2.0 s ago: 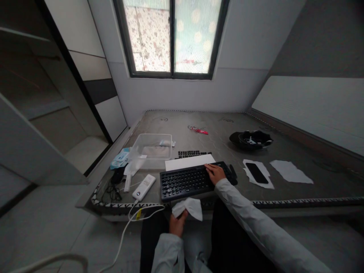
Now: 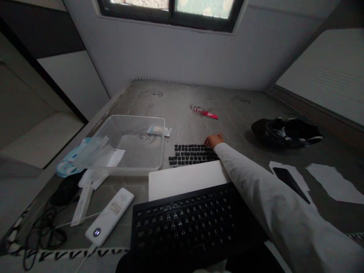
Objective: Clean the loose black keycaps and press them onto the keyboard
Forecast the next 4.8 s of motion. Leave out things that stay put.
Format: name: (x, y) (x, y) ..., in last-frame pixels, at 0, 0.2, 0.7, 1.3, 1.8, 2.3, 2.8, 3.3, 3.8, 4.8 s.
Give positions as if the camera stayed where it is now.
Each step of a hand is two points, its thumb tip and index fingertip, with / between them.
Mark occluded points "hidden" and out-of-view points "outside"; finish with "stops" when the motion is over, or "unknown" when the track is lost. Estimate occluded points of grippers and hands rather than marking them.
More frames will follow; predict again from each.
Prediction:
black keycap: (206, 145) (207, 145) (225, 187) outside outside hidden hidden hidden hidden hidden
right hand: (206, 145)/(207, 144) (206, 144)/(209, 145) (233, 193)/(227, 184) outside outside outside outside outside unknown

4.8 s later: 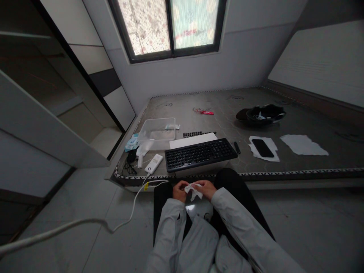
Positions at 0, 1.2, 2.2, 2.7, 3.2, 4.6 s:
white cleaning wipe: (193, 190) (190, 183) stops
left hand: (192, 188)/(189, 186) (190, 183)/(191, 183) (191, 184)/(191, 183) (190, 182)/(190, 183) stops

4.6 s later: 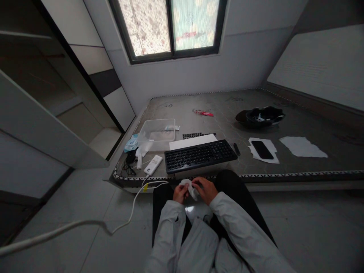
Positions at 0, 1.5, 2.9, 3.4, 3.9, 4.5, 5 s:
white cleaning wipe: (188, 187) (186, 186) (183, 183) stops
black keycap: (192, 184) (190, 181) (193, 149) (192, 149) (192, 148) hidden hidden
left hand: (187, 184)/(188, 189) (184, 182)/(185, 184) (179, 179)/(181, 184) stops
right hand: (194, 185)/(192, 185) (193, 184)/(194, 182) (194, 150)/(193, 148) stops

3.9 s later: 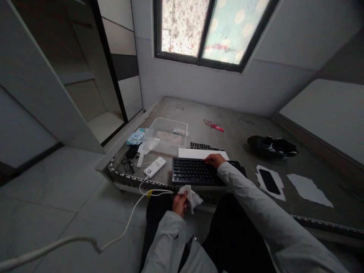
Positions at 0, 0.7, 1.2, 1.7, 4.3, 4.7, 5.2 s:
white cleaning wipe: (191, 196) (192, 196) (192, 196) (191, 197) (220, 231) (233, 224) (225, 209)
left hand: (187, 191)/(187, 196) (188, 192)/(188, 196) (189, 192)/(188, 197) (187, 191)/(186, 197) (153, 246)/(159, 251) (239, 224)/(232, 222) (221, 199)/(220, 194)
right hand: (206, 163)/(204, 160) (206, 162)/(202, 160) (205, 162)/(202, 160) (206, 162)/(204, 161) (231, 234)/(226, 233) (244, 235)/(242, 237) (243, 217)/(237, 212)

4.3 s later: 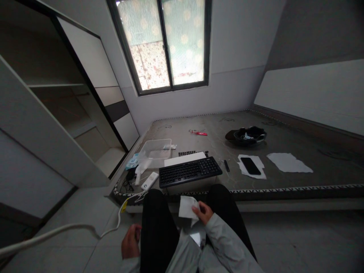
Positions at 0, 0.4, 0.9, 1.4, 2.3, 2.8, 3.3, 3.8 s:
white cleaning wipe: (188, 209) (194, 200) (193, 194) (190, 192) hidden hidden (181, 182) hidden
black keycap: hidden hidden hidden hidden (194, 149) (193, 148) (188, 149) (187, 184)
left hand: (136, 222)/(143, 228) (195, 198)/(195, 200) (186, 186)/(189, 184) (183, 183)/(185, 185) unknown
right hand: (194, 208)/(194, 210) (200, 205)/(205, 209) (205, 195)/(204, 195) (207, 171)/(206, 173) (194, 149)/(194, 148) (194, 148)/(195, 148) (189, 151)/(189, 149) (188, 185)/(189, 182)

